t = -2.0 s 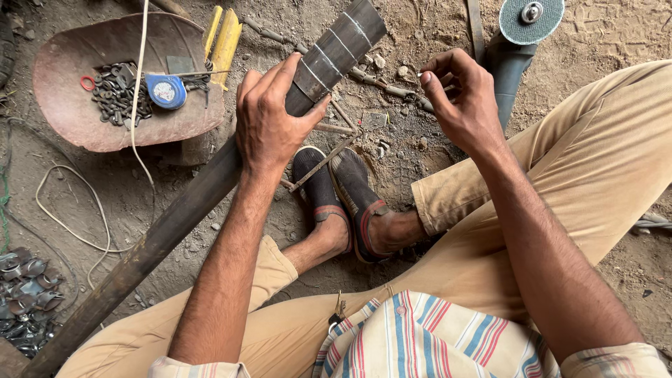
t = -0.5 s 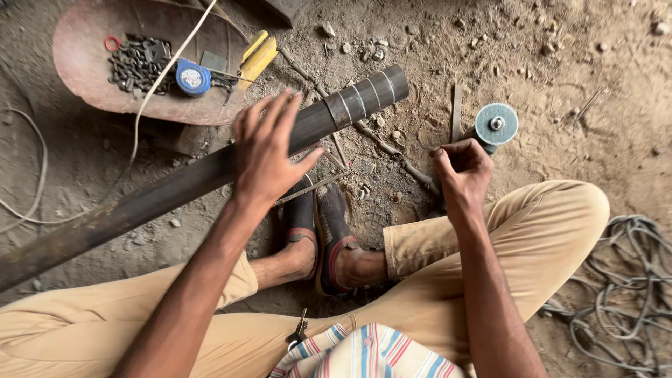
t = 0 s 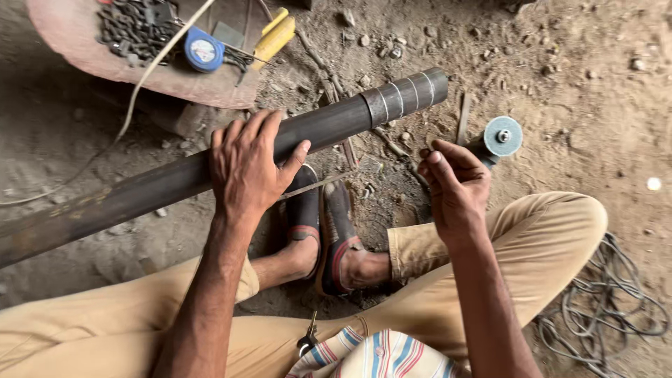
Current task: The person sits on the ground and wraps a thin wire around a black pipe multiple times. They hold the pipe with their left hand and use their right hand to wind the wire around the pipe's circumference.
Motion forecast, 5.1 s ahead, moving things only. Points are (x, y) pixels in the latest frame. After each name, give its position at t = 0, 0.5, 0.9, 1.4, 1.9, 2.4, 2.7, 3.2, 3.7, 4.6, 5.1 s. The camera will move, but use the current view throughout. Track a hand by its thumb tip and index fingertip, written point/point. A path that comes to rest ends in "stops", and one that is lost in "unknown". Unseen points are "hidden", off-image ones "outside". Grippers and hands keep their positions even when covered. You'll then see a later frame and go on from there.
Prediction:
long black metal pipe: (200, 173) (189, 174) (192, 178) (194, 180) (198, 181) (200, 180) (200, 182) (204, 181) stops
small piece of white chalk: (427, 152) (408, 131) hidden hidden hidden hidden hidden hidden hidden hidden hidden
left hand: (308, 145)/(276, 112) (305, 140)/(270, 117) (308, 150)/(273, 117) (309, 153)/(276, 128) (308, 156)/(275, 127) (309, 156)/(277, 129) (308, 157)/(276, 130) (315, 162)/(280, 126) (315, 164)/(281, 128) (317, 165)/(281, 126) (322, 168)/(288, 121)
right hand: (438, 157)/(438, 144) (419, 135)/(410, 134) (387, 122)/(388, 117) (369, 123)/(367, 113) (367, 125)/(371, 110) (365, 111)/(360, 108) (354, 114)/(351, 112) (346, 117)/(345, 117) (340, 114)/(339, 112) (360, 138)/(362, 137) (383, 165)/(382, 159)

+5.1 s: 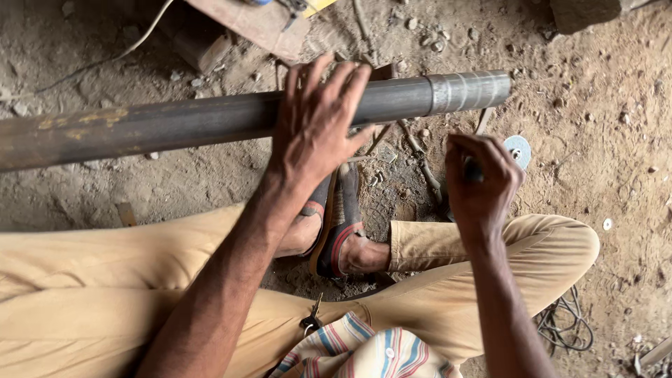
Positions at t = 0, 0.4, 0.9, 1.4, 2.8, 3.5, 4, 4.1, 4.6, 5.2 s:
long black metal pipe: (247, 117) (262, 111) (286, 103) (292, 98) (287, 105) (268, 107) (288, 96) (294, 95) (303, 98) (298, 106)
small piece of white chalk: hidden hidden hidden hidden (476, 174) (480, 174) (489, 164) (487, 161) (484, 160) (480, 167)
left hand: (379, 133)/(359, 69) (438, 119)/(432, 62) (453, 110)/(452, 59) (459, 107)/(457, 53) (454, 115)/(447, 59) (455, 117)/(451, 58) (460, 106)/(459, 50) (459, 106)/(455, 55) (463, 110)/(462, 59) (462, 114)/(466, 61)
right hand: (452, 143)/(452, 137) (455, 176)/(457, 168) (462, 175)/(464, 168) (473, 174)/(476, 166) (481, 182)/(482, 177) (484, 184)/(486, 177) (492, 173)/(494, 164) (491, 169)/(494, 162) (488, 170)/(490, 163) (484, 176)/(486, 168)

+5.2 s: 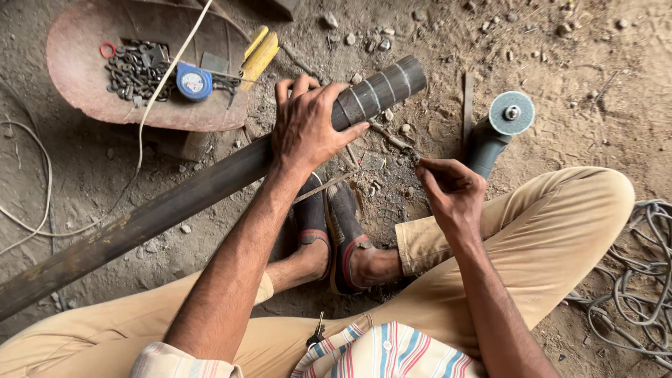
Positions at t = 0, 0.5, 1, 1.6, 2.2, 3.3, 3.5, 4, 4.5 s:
small piece of white chalk: (417, 164) (429, 170) (420, 169) (425, 172) (433, 170) (440, 167) stops
left hand: (366, 129)/(345, 87) (364, 134)/(341, 95) (363, 132)/(339, 93) (362, 136)/(339, 94) (358, 141)/(339, 98) (356, 138)/(338, 101) (356, 139)/(339, 101) (362, 138)/(342, 100) (363, 137)/(344, 99)
right hand: (423, 171)/(425, 162) (436, 173)/(434, 167) (427, 173)/(425, 168) (432, 175)/(431, 170) (440, 172)/(437, 168) (446, 171)/(443, 164) stops

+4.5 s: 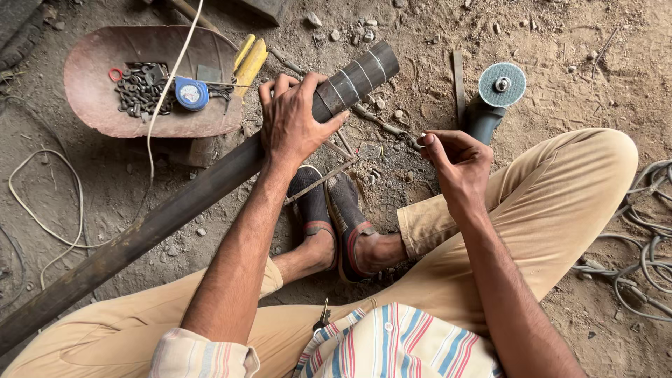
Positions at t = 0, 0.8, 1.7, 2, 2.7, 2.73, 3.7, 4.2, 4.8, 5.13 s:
small piece of white chalk: (424, 135) (381, 159) (333, 173) (336, 174) (330, 174) (330, 172) hidden hidden hidden hidden
left hand: (346, 118)/(323, 83) (339, 182)/(336, 161) (326, 181)/(324, 171) (331, 182)/(331, 179) (319, 182)/(320, 179) (319, 180)/(319, 177) (308, 142)/(271, 117) (306, 141)/(269, 114) (306, 142)/(267, 116) (341, 114)/(285, 76)
right hand: (430, 138)/(429, 132) (387, 163)/(383, 154) (344, 177)/(341, 171) (346, 178)/(343, 169) (343, 177)/(340, 172) (341, 175)/(339, 169) (294, 98)/(296, 95) (302, 97)/(307, 92) (311, 97)/(311, 94) (309, 94)/(307, 92)

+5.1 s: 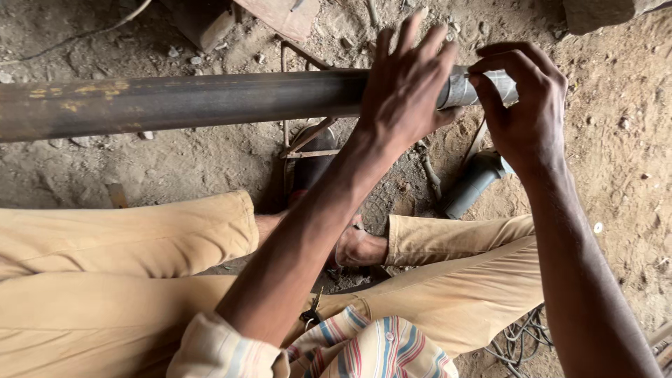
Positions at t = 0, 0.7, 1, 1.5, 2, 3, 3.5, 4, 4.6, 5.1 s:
left hand: (461, 111)/(453, 32) (457, 105)/(439, 63) (456, 106)/(439, 59) (455, 105)/(432, 64) (450, 108)/(437, 53) (448, 98)/(425, 63) (447, 104)/(426, 60) (451, 109)/(432, 59) (416, 94)/(427, 62) (417, 115)/(432, 45)
right hand: (475, 75)/(478, 72) (468, 78)/(466, 74) (464, 71)/(463, 70) (456, 75)/(460, 73) (455, 63)/(456, 56) (454, 82)/(459, 87) (460, 84)/(464, 88) (461, 90)/(464, 93) (459, 105)/(461, 104) (429, 178)/(431, 168)

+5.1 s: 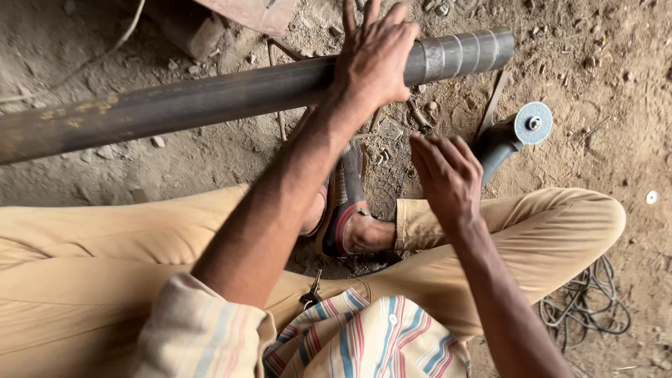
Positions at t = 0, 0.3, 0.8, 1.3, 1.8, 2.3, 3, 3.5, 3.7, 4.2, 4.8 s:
left hand: (404, 92)/(407, 17) (392, 95)/(386, 56) (418, 92)/(398, 34) (408, 83)/(391, 51) (409, 81)/(391, 46) (406, 82)/(387, 44) (405, 81)/(387, 44) (410, 93)/(405, 28) (332, 113)/outside (272, 109)/(259, 72) (274, 111)/(257, 59)
right hand: (414, 153)/(414, 143) (436, 170)/(439, 162) (461, 134)/(463, 134) (441, 39)/(444, 43) (431, 29)/(434, 35) (424, 20)/(425, 21) (425, 33)/(429, 36) (467, 166)/(466, 160) (478, 154)/(476, 150) (443, 32)/(442, 32) (435, 27)/(438, 31)

